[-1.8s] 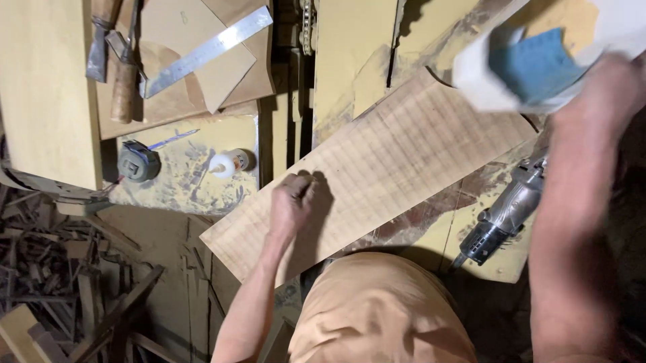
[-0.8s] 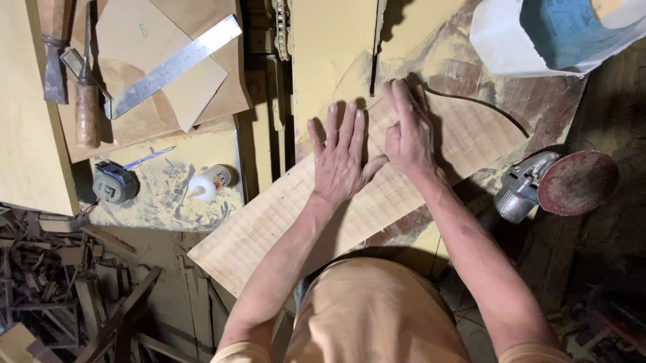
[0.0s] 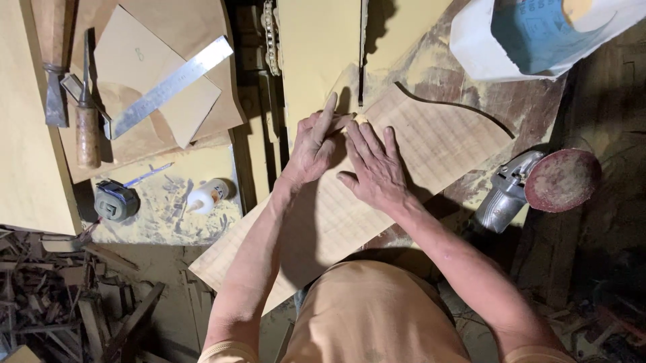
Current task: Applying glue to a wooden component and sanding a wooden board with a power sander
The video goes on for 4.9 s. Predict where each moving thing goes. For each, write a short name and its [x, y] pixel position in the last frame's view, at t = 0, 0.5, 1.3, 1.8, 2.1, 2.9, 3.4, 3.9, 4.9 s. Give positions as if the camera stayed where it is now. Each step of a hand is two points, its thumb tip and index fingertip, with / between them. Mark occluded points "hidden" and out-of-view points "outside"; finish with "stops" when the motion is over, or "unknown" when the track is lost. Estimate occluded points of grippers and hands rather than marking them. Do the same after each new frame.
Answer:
left hand: [331, 142]/[334, 96] [343, 128]/[349, 93] [348, 127]/[352, 95] [343, 139]/[349, 119] [348, 172]/[340, 141] [338, 226]/[314, 189] [329, 228]/[304, 197] [323, 232]/[294, 202] [351, 225]/[337, 182]
right hand: [337, 175]/[347, 136] [345, 164]/[351, 137] [343, 169]/[352, 139] [343, 165]/[354, 121] [340, 159]/[348, 116] [324, 178]/[329, 135] [352, 152]/[367, 100] [362, 140]/[398, 98] [364, 149]/[367, 107]

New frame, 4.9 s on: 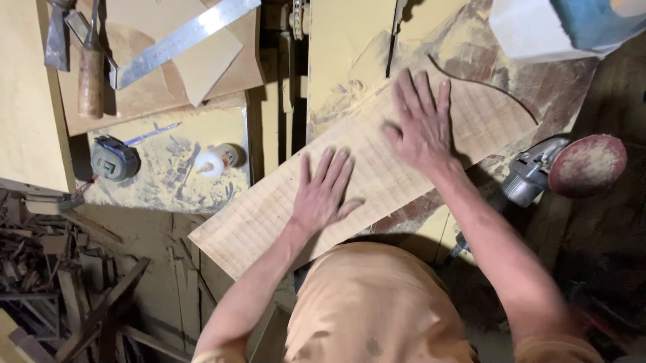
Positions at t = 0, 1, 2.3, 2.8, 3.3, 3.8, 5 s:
small white glue bottle: [217, 160] [217, 160] [217, 160] [242, 162] [352, 124] [364, 116] [397, 94]
left hand: [365, 202]/[354, 157] [330, 222]/[301, 185] [239, 163]/[183, 161] [259, 161]/[230, 145] [354, 139]/[340, 110] [363, 134]/[354, 99] [407, 98]/[381, 79]
right hand: [385, 125]/[395, 80] [382, 95]/[383, 58] [380, 112]/[419, 62] [380, 143]/[403, 100] [382, 144]/[408, 107] stops

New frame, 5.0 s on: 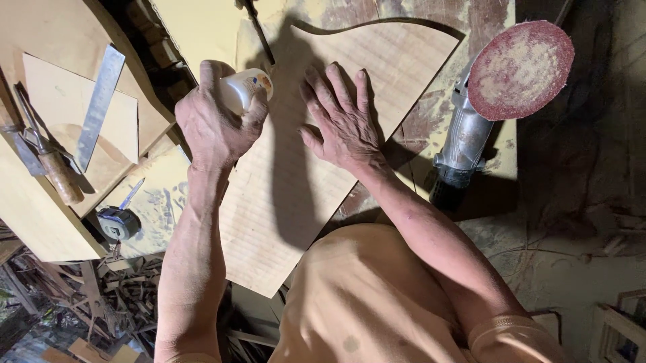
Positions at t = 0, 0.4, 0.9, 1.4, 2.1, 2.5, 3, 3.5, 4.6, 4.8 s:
small white glue bottle: [245, 91] [244, 94] [247, 91] [188, 126] [246, 98] [211, 92] hidden hidden [199, 261] [207, 261]
left hand: [262, 89]/[230, 81] [260, 94]/[226, 91] [259, 89]/[232, 82] [199, 134]/[165, 119] [257, 102]/[231, 86] [208, 94]/[200, 85] unknown
right hand: [301, 132]/[304, 83] [302, 132]/[304, 82] [301, 132]/[304, 82] [301, 129]/[302, 84] [299, 130]/[301, 84] [300, 130]/[301, 87] [308, 126]/[308, 79] [308, 124]/[304, 89] [198, 315]/[165, 301] [206, 311]/[179, 305]

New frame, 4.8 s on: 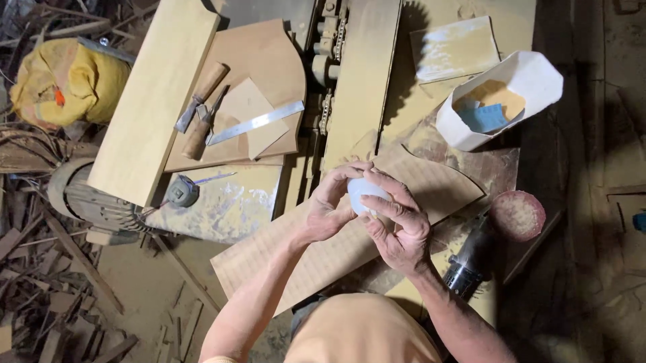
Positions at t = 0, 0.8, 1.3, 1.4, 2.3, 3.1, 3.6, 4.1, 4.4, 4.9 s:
small white glue bottle: [367, 196] [365, 200] [353, 188] [343, 181] [363, 152] [365, 156] [326, 162] [359, 160] stops
left hand: [371, 208]/[363, 172] [376, 214]/[370, 178] [360, 196]/[348, 183] [349, 186]/[337, 176] [375, 155]/[358, 140] [375, 157]/[367, 143] [363, 150]/[368, 168] [368, 161]/[359, 148] [370, 161]/[362, 148] [367, 156]/[358, 143]
right hand: [361, 215]/[361, 199] [353, 211]/[354, 197] [374, 195]/[371, 202] [372, 210]/[374, 199] [378, 212]/[377, 201] stops

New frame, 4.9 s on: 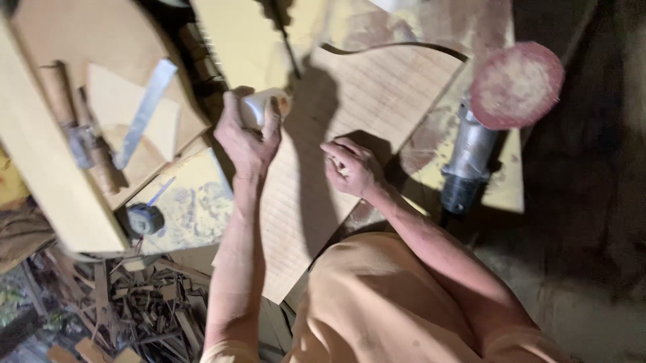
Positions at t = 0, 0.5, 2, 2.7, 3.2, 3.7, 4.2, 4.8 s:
small white glue bottle: [264, 107] [319, 157] [362, 231] [378, 235] [371, 232] [369, 231] [371, 228] [390, 211]
narrow wooden-handled chisel: [98, 146] [98, 146] [281, 281] [359, 298] [368, 283] [368, 281] [367, 284] [386, 263]
left hand: [272, 102]/[252, 90] [221, 166]/[217, 162] [299, 317]/[277, 278] [368, 322]/[353, 302] [377, 299]/[361, 287] [379, 296]/[362, 284] [377, 297]/[362, 286] [400, 276]/[391, 271]
right hand: [329, 157]/[319, 144] [299, 176]/[307, 146] [359, 254]/[358, 219] [382, 251]/[386, 242] [367, 234]/[375, 229] [365, 234]/[376, 232] [367, 231]/[377, 229] [400, 218]/[405, 214]

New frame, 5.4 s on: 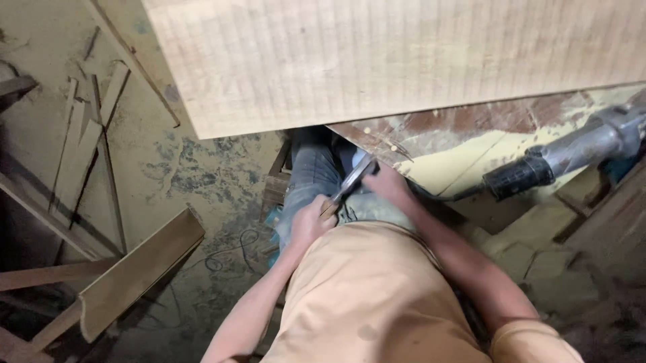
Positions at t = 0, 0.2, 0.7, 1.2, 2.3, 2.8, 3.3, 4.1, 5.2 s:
small white glue bottle: [363, 161] [361, 193] [393, 119] [427, 51] outside outside outside outside outside
narrow wooden-handled chisel: [343, 192] [278, 179] outside outside outside stops
left hand: [334, 216]/[328, 206] [288, 200]/[278, 201] outside outside outside outside outside outside outside
right hand: [362, 167]/[367, 164] [355, 204]/[352, 175] [376, 136]/[395, 90] [404, 65]/[442, 38] [470, 4]/outside outside outside outside outside

